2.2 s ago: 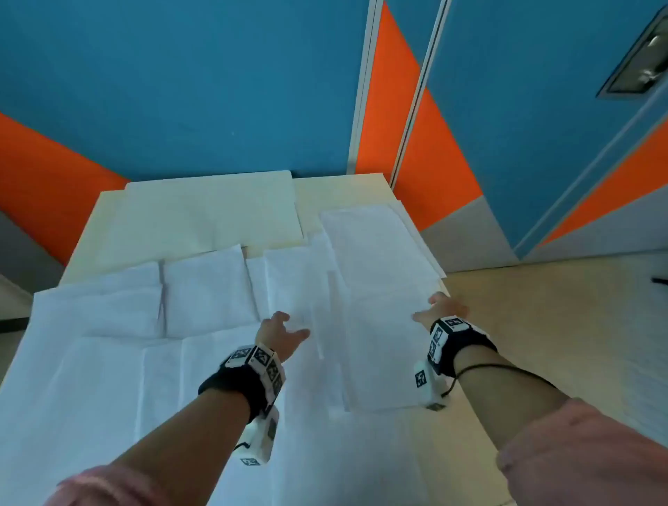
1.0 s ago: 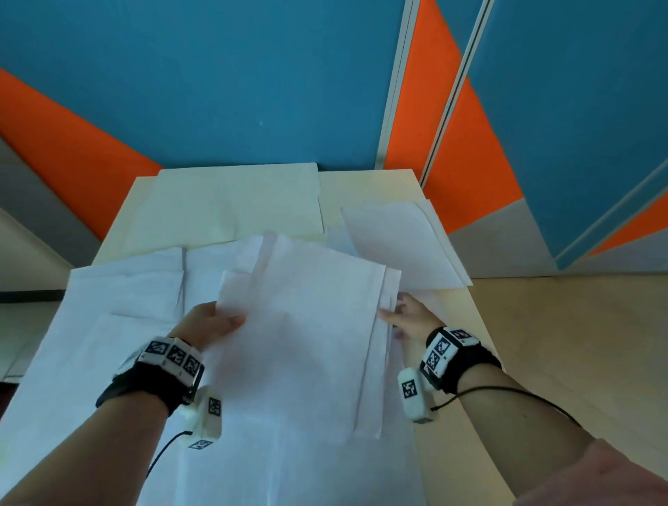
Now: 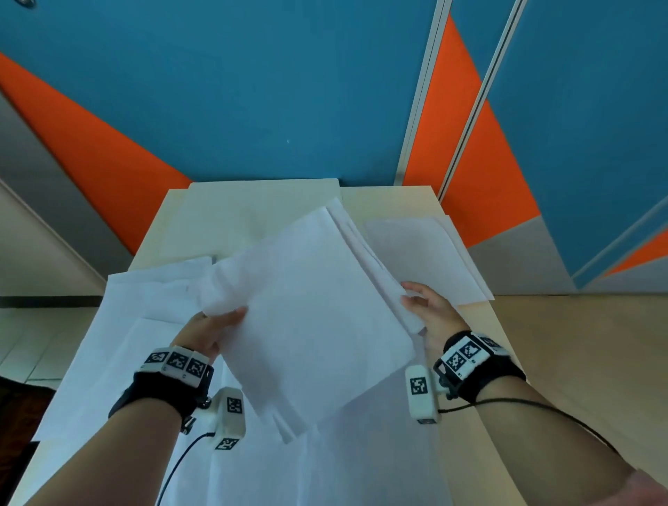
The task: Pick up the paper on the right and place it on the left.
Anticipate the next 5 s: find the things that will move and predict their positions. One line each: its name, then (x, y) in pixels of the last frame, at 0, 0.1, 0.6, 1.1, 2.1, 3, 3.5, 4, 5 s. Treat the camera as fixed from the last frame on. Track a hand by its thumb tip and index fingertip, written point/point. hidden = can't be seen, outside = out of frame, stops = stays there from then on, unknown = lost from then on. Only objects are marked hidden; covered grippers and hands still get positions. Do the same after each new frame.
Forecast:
stack of white paper: (311, 318) (312, 310) (323, 307) (316, 302) (314, 304) (280, 312) (266, 308) (253, 314) (279, 314)
white paper sheets: (430, 258) (430, 258) (430, 258) (426, 257) (417, 250) (391, 244) (433, 117) (328, 233) hidden
left hand: (245, 310)/(245, 303) (247, 312)/(251, 304) (278, 314)/(276, 310) (268, 307)/(262, 304) (273, 309)/(265, 305) (240, 322)/(233, 319) (226, 311)/(218, 322) (236, 302)/(230, 311) (249, 337)/(248, 331)
right hand: (396, 299)/(394, 284) (398, 296)/(393, 289) (386, 305)/(386, 304) (463, 289)/(473, 282) (430, 290)/(457, 280) (440, 257)/(435, 251) (489, 158)/(493, 152) (386, 235)/(386, 224) (349, 310)/(345, 296)

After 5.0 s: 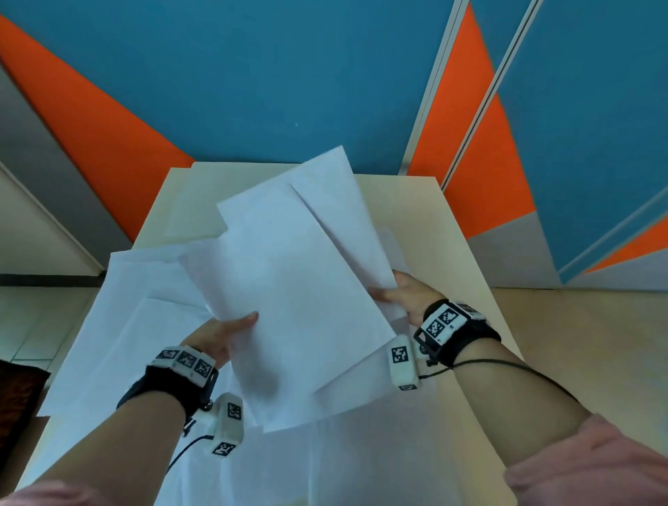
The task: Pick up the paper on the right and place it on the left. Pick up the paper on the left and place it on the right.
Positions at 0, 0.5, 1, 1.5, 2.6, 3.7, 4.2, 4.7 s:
stack of white paper: (295, 295) (262, 284) (213, 283) (184, 292) (171, 307) (246, 333) (202, 340) (175, 349)
white paper sheets: (381, 454) (381, 454) (337, 435) (242, 448) outside hidden hidden hidden
white paper sheet: (395, 256) (395, 256) (395, 256) (395, 256) (395, 256) (395, 256) (395, 256) (350, 278)
left hand: (268, 316)/(263, 312) (219, 309)/(207, 314) (179, 319)/(174, 328) (146, 330)/(144, 344) (124, 333)/(112, 344) (198, 346)/(183, 348) (166, 360)/(151, 374) (141, 372)/(132, 390)
right hand: (365, 293)/(359, 280) (415, 342)/(432, 351) (378, 406)/(407, 393) (319, 391)/(351, 366) (374, 262)/(378, 245) (348, 280)/(351, 282) (383, 304)/(419, 288) (380, 295)/(380, 287)

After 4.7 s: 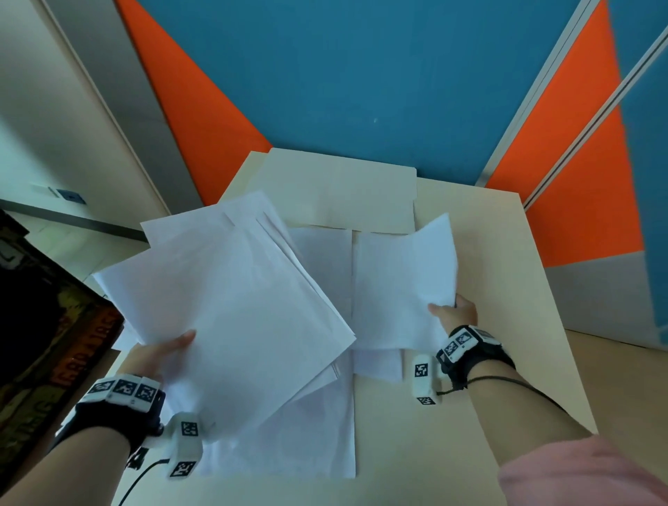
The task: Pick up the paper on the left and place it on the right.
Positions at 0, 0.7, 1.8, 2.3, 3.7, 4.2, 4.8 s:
stack of white paper: (228, 318) (288, 319) (375, 336) (419, 346) (361, 357) (369, 357) (397, 325)
white paper sheet: (405, 287) (329, 298) hidden hidden hidden hidden hidden
white paper sheets: hidden (135, 350) (135, 350) (196, 360) (208, 333) (204, 313) (267, 339)
left hand: (196, 332)/(187, 346) (242, 324)/(231, 323) (275, 314)/(290, 322) (265, 360)/(245, 352) (189, 319)/(166, 313) (168, 300)/(177, 296) (226, 304)/(233, 296)
right hand: (433, 310)/(434, 302) (367, 311)/(368, 306) (406, 372)/(416, 350) (439, 390)/(451, 369) (386, 383)/(398, 367) (397, 379)/(407, 366) (394, 366)/(402, 341)

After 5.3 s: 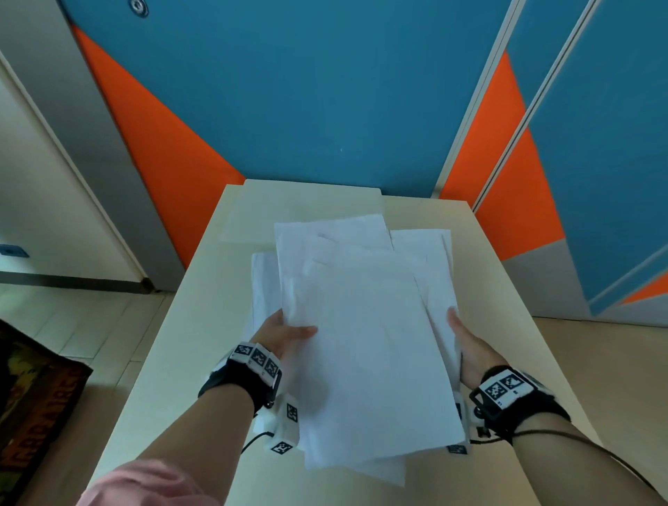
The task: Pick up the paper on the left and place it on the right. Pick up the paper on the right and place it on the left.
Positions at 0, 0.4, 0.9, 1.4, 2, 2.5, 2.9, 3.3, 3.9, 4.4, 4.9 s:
stack of white paper: (367, 344) (399, 341) (454, 328) (465, 333) (447, 333) (429, 328) (454, 326) (490, 327) (495, 341) (463, 342) (400, 314)
white paper sheets: (265, 287) (265, 287) (265, 287) (312, 318) (328, 279) (432, 284) hidden hidden hidden hidden hidden
white paper sheets: (282, 274) (282, 274) (282, 274) (282, 274) (282, 274) (282, 274) (282, 274) (282, 274) (375, 296) (411, 301) hidden
left hand: (324, 334)/(312, 313) (352, 327)/(340, 308) (313, 296)/(295, 301) (278, 325)/(265, 327) (290, 301)/(278, 298) (395, 314)/(379, 299) (423, 304)/(390, 291) (341, 306)/(307, 301) (319, 306)/(319, 304) (357, 311)/(347, 303) (373, 310)/(356, 294)
right hand: (439, 305)/(428, 318) (451, 354)/(438, 334) (493, 353)/(486, 338) (508, 356)/(499, 344) (483, 348)/(474, 334) (484, 308)/(471, 316) (503, 345)/(485, 331) (532, 353)/(525, 336) (540, 359)/(532, 349) (504, 356)/(486, 345) (446, 323)/(446, 316)

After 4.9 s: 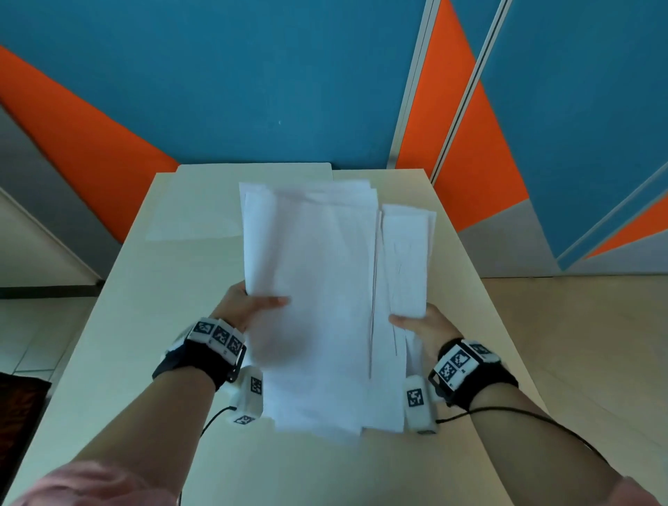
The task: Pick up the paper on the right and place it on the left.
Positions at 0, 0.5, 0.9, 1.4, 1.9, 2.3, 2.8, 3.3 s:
stack of white paper: (332, 308) (311, 252) (305, 260) (303, 264) (304, 265) (301, 264) stops
left hand: (293, 311)/(284, 290) (264, 275)/(256, 246) (252, 279)/(252, 241) (251, 278)/(254, 244) (252, 269)/(251, 246) (255, 275)/(252, 248) (249, 267)/(252, 250) (247, 267)/(251, 248)
right hand: (382, 313)/(386, 303) (362, 282)/(374, 262) (355, 288)/(366, 262) (357, 282)/(366, 261) (374, 276)/(372, 257) (397, 248)/(388, 245) (392, 249)/(395, 229) (402, 258)/(396, 245)

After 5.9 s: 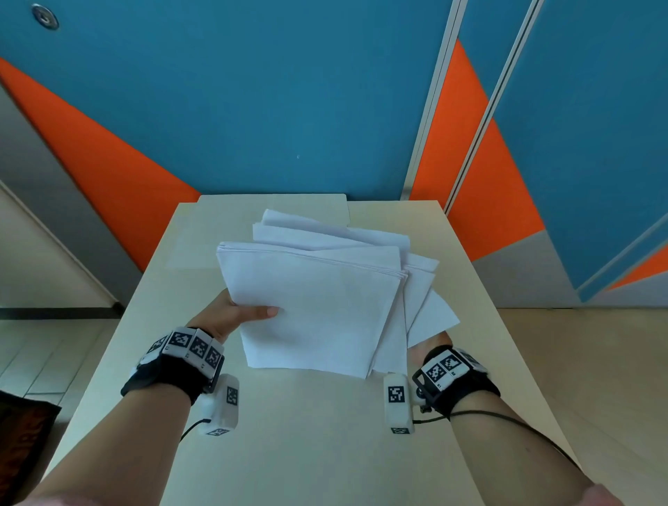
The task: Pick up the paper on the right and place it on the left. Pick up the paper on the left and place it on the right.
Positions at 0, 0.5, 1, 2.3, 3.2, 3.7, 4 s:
stack of white paper: (324, 300) (329, 311) (321, 303) (313, 301) (317, 312) (301, 312) (292, 325)
white paper sheets: hidden hidden hidden hidden (389, 239) (476, 236) (370, 273)
left hand: (281, 323)/(282, 284) (284, 323)/(287, 284) (278, 308)/(279, 287) (267, 322)/(269, 285) (276, 321)/(277, 285) (261, 293)/(259, 293) (260, 304)/(254, 304)

